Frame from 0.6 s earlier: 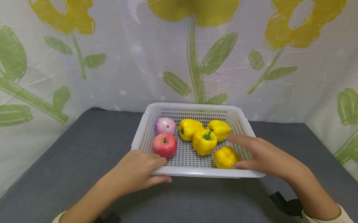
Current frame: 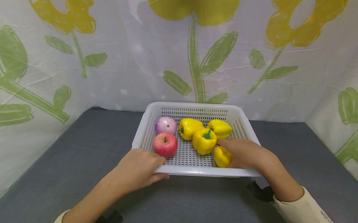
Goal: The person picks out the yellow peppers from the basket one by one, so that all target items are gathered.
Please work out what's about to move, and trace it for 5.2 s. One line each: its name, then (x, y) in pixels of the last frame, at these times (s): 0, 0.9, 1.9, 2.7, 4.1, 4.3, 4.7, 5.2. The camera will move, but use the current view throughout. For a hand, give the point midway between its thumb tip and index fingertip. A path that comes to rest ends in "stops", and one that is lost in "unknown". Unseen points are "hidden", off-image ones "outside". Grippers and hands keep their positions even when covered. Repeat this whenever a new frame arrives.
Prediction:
yellow bell pepper: (225, 157) (221, 155) (218, 154) (218, 154) (220, 153) (220, 153) (221, 152) (226, 149)
yellow bell pepper: (204, 141) (198, 142) stops
right hand: (214, 159) (209, 158) (210, 153) (209, 152) (212, 154) (212, 153) (214, 152) (221, 148)

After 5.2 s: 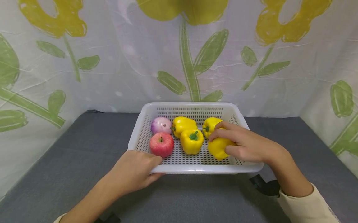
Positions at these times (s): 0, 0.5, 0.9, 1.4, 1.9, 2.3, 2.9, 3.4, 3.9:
yellow bell pepper: (222, 146) (231, 140) (231, 139) (234, 137) (238, 134) (242, 132) (251, 130) (256, 126) (263, 123)
right hand: (216, 145) (224, 141) (223, 142) (227, 140) (232, 136) (238, 130) (246, 124) (251, 122) (257, 118)

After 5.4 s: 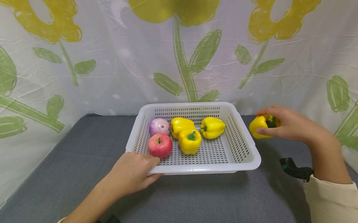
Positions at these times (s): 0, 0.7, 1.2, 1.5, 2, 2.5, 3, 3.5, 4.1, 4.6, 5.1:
yellow bell pepper: (263, 126) (260, 131) (259, 132) (259, 133) stops
yellow bell pepper: (213, 128) (213, 128) (213, 128) (213, 128) (213, 128) (213, 128) (213, 128) (212, 127) (215, 147) stops
right hand: (253, 124) (247, 128) (246, 130) (247, 131) (248, 130) (244, 119) (220, 126) (212, 134) (208, 137) (206, 154) (204, 155)

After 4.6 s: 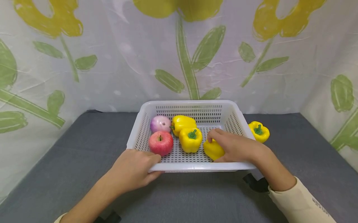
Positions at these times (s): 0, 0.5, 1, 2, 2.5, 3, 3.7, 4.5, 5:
yellow bell pepper: (216, 149) (216, 149) (214, 147) (215, 147) (215, 148) (217, 146) (226, 142) (238, 133) (252, 128)
right hand: (208, 153) (206, 153) (204, 147) (204, 152) (203, 153) (205, 152) (213, 146) (227, 137) (240, 130)

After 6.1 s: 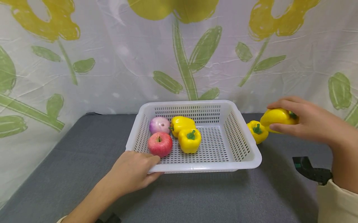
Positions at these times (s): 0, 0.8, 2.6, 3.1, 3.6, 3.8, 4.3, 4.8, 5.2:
yellow bell pepper: (279, 120) (286, 129) (284, 137) stops
right hand: (266, 119) (273, 127) (268, 134) unknown

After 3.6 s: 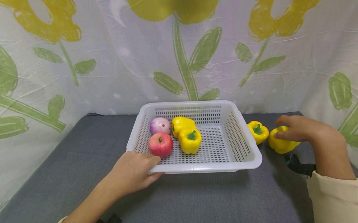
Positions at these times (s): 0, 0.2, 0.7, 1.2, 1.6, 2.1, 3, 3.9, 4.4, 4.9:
yellow bell pepper: (183, 127) (183, 127) (183, 127) (183, 127) (183, 127) (183, 128) (199, 138) (193, 136) (194, 137) (196, 138)
yellow bell pepper: (190, 141) (190, 141) (190, 141) (190, 141) (190, 141) (191, 143) (214, 154) stops
right hand: (273, 130) (270, 125) (240, 121) (217, 122) (196, 116) (173, 131) (188, 146) (188, 144) (186, 141) (188, 145)

